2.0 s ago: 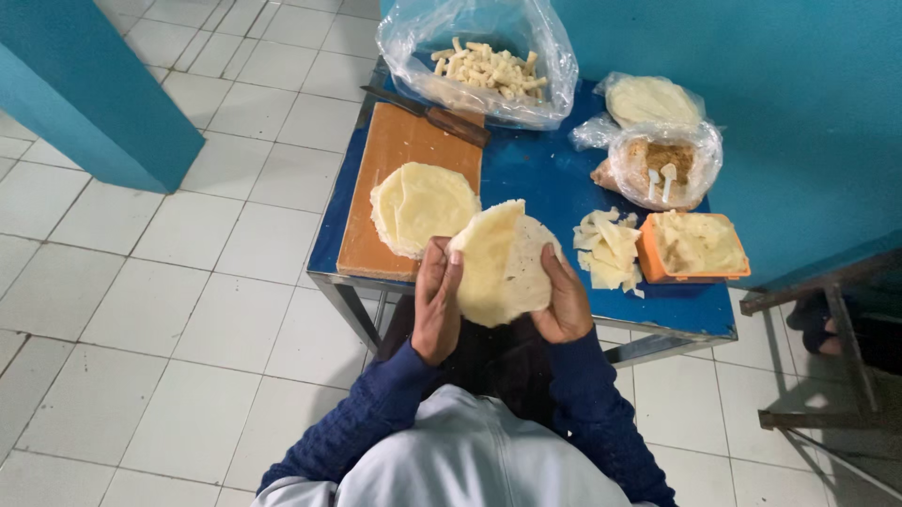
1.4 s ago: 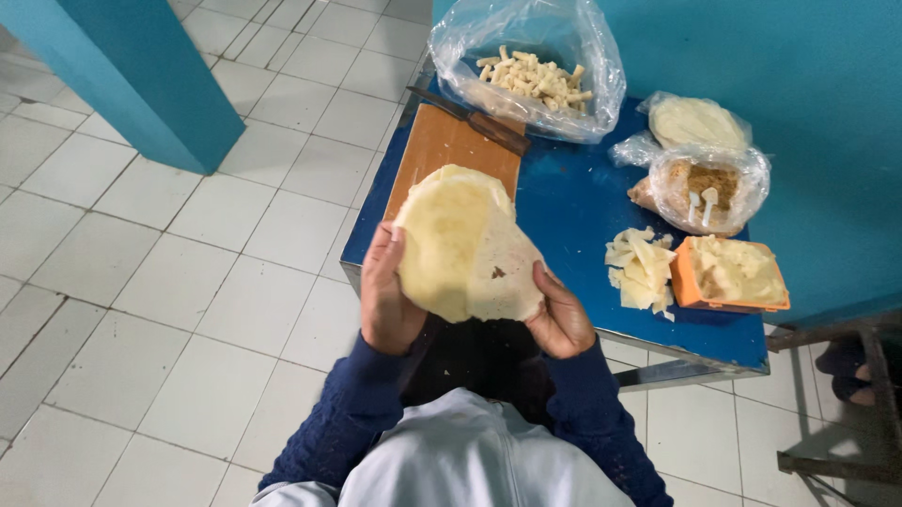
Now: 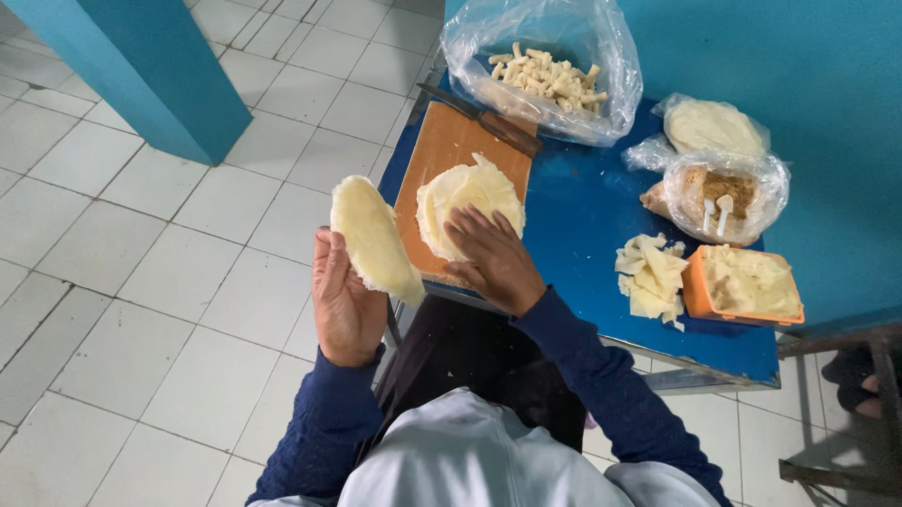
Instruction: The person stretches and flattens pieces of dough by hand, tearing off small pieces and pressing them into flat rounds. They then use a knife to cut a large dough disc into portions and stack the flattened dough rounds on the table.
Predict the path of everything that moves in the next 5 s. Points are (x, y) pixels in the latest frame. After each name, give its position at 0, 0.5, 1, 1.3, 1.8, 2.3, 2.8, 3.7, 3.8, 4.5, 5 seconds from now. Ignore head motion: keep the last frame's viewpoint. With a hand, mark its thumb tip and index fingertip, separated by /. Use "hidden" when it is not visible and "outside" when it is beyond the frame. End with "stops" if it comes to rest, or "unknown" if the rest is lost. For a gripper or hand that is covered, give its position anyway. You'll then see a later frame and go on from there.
thin stack of round dough sheets: (375, 239) (376, 249) (384, 253) (384, 257) (394, 257) (471, 246) (513, 272) (532, 279) (528, 278) (515, 279) (511, 281)
left hand: (330, 237)/(340, 239) (334, 242)/(346, 246) (346, 248)/(355, 257) (345, 251)/(353, 258) (352, 252)/(360, 259) (465, 259)/(459, 246) (500, 276)/(501, 277) (539, 274)/(525, 255) (526, 265)/(521, 256) (498, 270)/(495, 264) (500, 276)/(498, 270)
right hand: (455, 268)/(449, 227) (449, 169)/(452, 167) (449, 169)/(450, 169) (453, 172)/(455, 168) (456, 169)/(449, 153) (474, 296)/(505, 247) (534, 290)/(525, 280) (555, 277)/(548, 271) (568, 268)/(562, 267) (566, 264)/(555, 245) (546, 258)/(544, 256)

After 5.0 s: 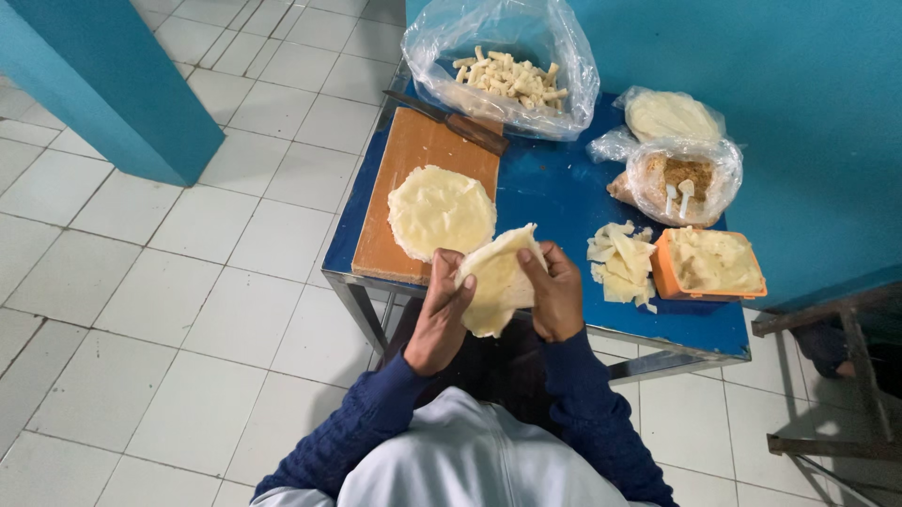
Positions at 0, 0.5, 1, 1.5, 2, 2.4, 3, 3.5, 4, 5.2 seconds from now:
thin stack of round dough sheets: (490, 279) (459, 269) (409, 257) (299, 243) (311, 245) (428, 233) (520, 251) (525, 264) (523, 271) (523, 272)
round pale dough sheet: (520, 282) (508, 267) (479, 278) (536, 196) (439, 211) stops
left hand: (478, 274)/(476, 269) (428, 267)/(427, 256) (355, 263)/(376, 228) (228, 278)/(251, 237) (249, 278)/(268, 239) (388, 243)/(401, 208) (514, 258)/(516, 242) (511, 277)/(514, 259) (507, 274)/(514, 271) (521, 281)/(517, 287)
right hand: (524, 254)/(522, 252) (517, 265)/(500, 248) (520, 274)/(497, 264) (562, 198)/(546, 183) (457, 252)/(432, 220) (471, 254)/(473, 219) (531, 270)/(528, 266) (534, 271)/(526, 272) (531, 273)/(523, 278) (535, 283)/(532, 280)

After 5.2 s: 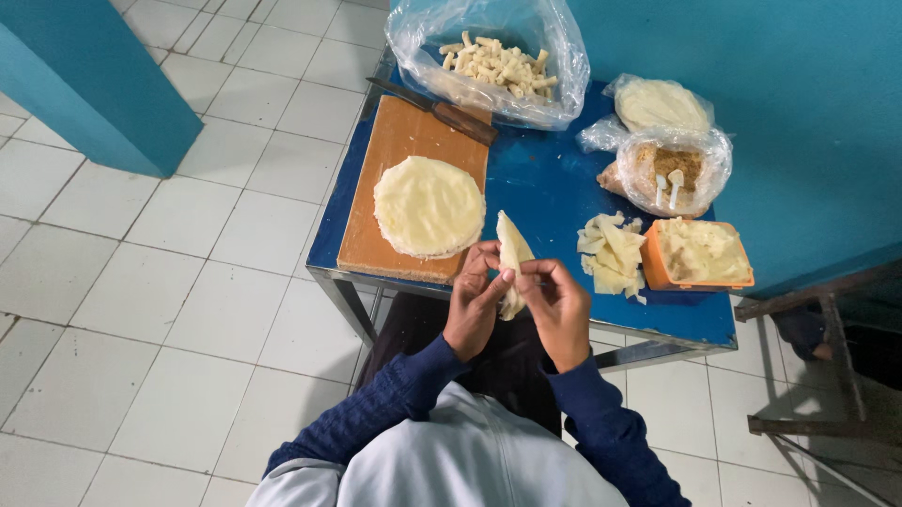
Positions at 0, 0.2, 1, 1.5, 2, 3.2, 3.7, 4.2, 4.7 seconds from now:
thin stack of round dough sheets: (513, 263) (514, 266) (517, 272) (515, 287) (487, 281) (428, 271) (295, 246) (279, 234) (312, 220)
round pale dough sheet: hidden hidden hidden hidden (524, 289) (482, 287) (540, 179) (428, 204) (429, 205)
left hand: (511, 273)/(507, 279) (512, 274)/(511, 280) (509, 276)/(509, 278) (516, 267)/(511, 264) (472, 256)/(478, 258) (387, 253)/(396, 234) (239, 269)/(260, 228) (234, 272)/(249, 227) (259, 250)/(282, 206)
right hand: (525, 275)/(522, 272) (528, 272)/(524, 274) (541, 274)/(535, 276) (547, 275)/(539, 273) (549, 267)/(532, 255) (509, 273)/(485, 260) (544, 200)/(532, 182) (455, 240)/(421, 212) (467, 231)/(446, 219)

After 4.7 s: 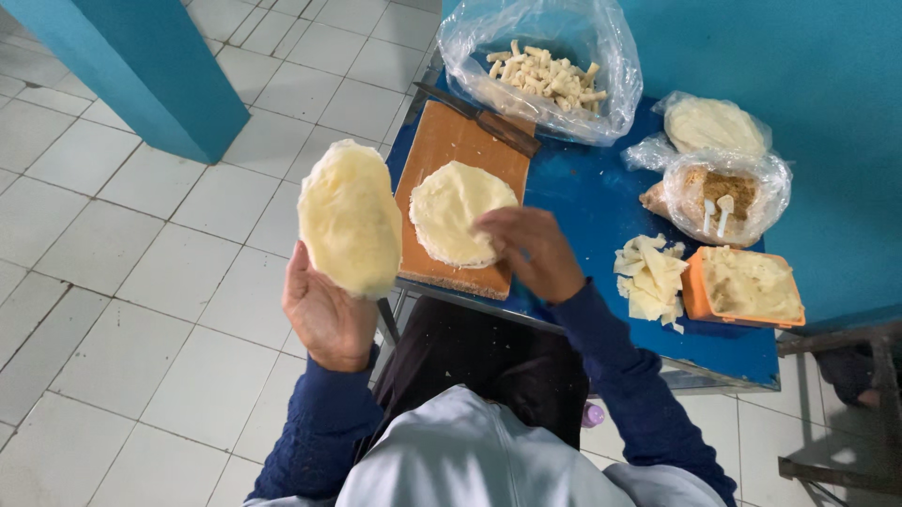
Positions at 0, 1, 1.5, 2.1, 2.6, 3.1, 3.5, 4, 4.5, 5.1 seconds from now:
thin stack of round dough sheets: (350, 220) (531, 280) (524, 303) (527, 325) (528, 343) (531, 345) (532, 322) (584, 276) (577, 274) (577, 274)
round pale dough sheet: hidden hidden hidden hidden hidden hidden (598, 329) (676, 286) (552, 280) (530, 294)
left hand: (297, 245)/(322, 204) (532, 287)/(530, 275) (506, 300)/(508, 288) (507, 340)/(523, 317) (518, 340)/(513, 332) (520, 346)/(522, 332) (495, 307)/(499, 289) (580, 254)/(554, 219) (567, 302)/(549, 294) (547, 332)/(537, 318)
right hand: (499, 241)/(480, 228) (554, 282)/(552, 280) (571, 299)/(564, 296) (536, 326)/(549, 314) (549, 342)/(549, 340) (533, 343)/(550, 321) (637, 311)/(630, 303) (732, 254)/(717, 235) (605, 257)/(588, 254) (558, 313)/(552, 310)

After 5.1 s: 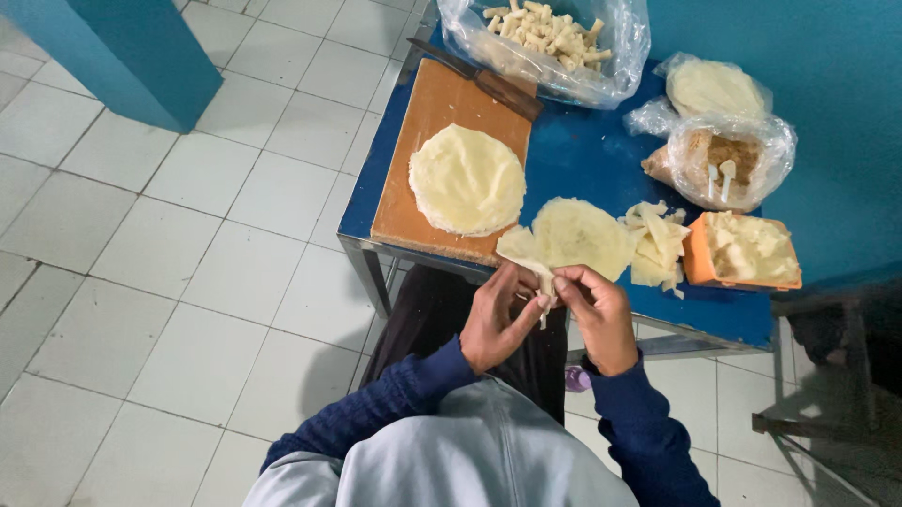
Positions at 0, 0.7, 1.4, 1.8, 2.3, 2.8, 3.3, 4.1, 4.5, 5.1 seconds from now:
round pale dough sheet: (528, 263) (518, 277) (534, 283) (534, 292) (546, 262) (536, 257) (537, 265) (501, 124) (467, 186) hidden
round speckled dough sheet: hidden hidden hidden (514, 308) (531, 299) (509, 292) (504, 298) (301, 233) (314, 218) (470, 189)
left hand: (547, 300)/(537, 287) (522, 303)/(518, 303) (522, 316)/(520, 308) (481, 273)/(484, 276) (508, 276)/(503, 255) (504, 253)/(514, 250) (488, 250)/(484, 251) (263, 190)/(268, 196) (286, 167)/(291, 169) (458, 144)/(455, 147)
right hand: (556, 282)/(550, 279) (538, 297)/(533, 299) (531, 298)/(539, 274) (554, 289)/(540, 275) (577, 275)/(562, 256) (535, 278)/(520, 260) (553, 281)/(532, 265) (499, 179)/(489, 152) (467, 247)/(450, 196) (496, 181)/(488, 159)

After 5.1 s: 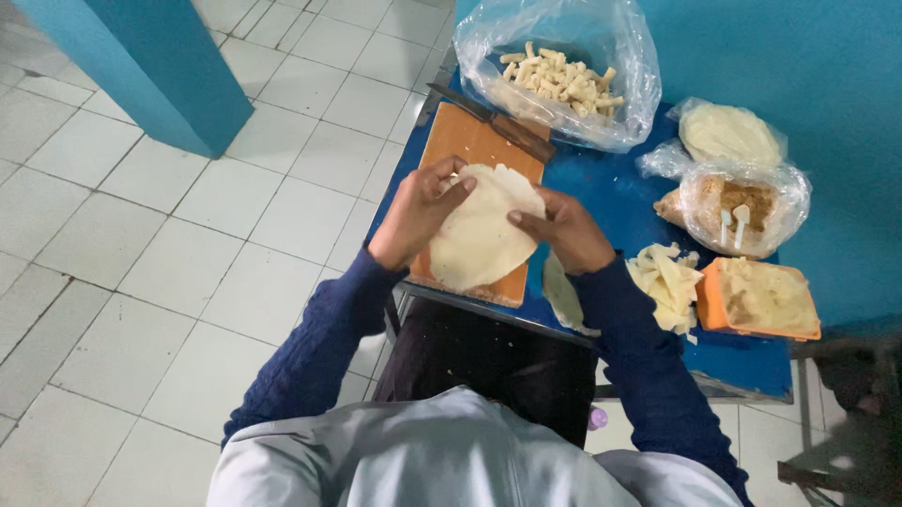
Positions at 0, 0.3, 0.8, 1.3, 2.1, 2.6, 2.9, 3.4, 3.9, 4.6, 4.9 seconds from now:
thin stack of round dough sheets: (567, 292) (567, 292) (567, 292) (590, 287) (577, 286) (570, 287) (568, 284) (567, 283) stops
left hand: (472, 183)/(470, 184) (460, 179)/(455, 169) (526, 243)/(528, 195) (554, 255)/(553, 199) (556, 263)/(553, 271) (556, 295)/(555, 273) (556, 287)/(541, 270) (561, 302)/(553, 288) (540, 283)/(539, 283) (553, 286)/(545, 270) (552, 288)/(542, 280)
right hand: (509, 217)/(502, 196) (512, 205)/(524, 194) (569, 199)/(565, 180) (590, 262)/(595, 244) (574, 302)/(572, 295) (570, 300)/(566, 298) (560, 311)/(565, 301) (570, 302)/(564, 298) (576, 295)/(569, 294) (567, 296)/(567, 274) (566, 288)/(577, 264)

